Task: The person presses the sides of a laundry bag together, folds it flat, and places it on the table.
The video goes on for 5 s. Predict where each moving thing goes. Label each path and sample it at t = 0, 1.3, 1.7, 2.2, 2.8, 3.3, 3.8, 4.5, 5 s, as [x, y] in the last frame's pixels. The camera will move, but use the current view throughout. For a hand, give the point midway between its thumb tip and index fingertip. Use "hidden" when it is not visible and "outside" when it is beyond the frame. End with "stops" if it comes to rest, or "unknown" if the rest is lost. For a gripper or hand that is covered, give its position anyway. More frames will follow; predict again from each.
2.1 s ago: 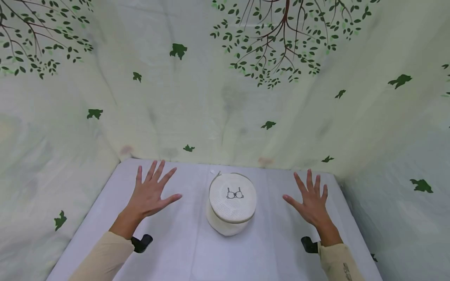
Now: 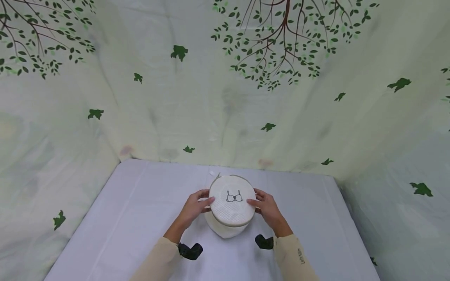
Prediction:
left hand: [207, 194] [205, 195] [204, 195] [206, 191] [205, 192] [204, 191] [207, 193] [212, 205] [213, 209]
right hand: [242, 194] [235, 198] [235, 196] [234, 196] [232, 196] [232, 196] [234, 194] [227, 205] [225, 211]

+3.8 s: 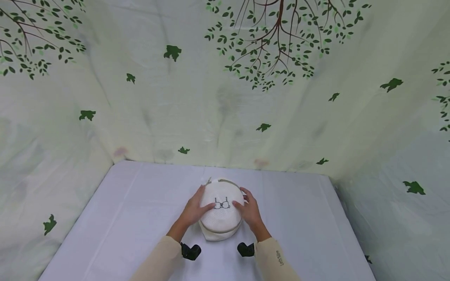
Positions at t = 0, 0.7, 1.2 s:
left hand: [203, 194] [208, 207] [209, 211]
right hand: [230, 194] [222, 206] [221, 212]

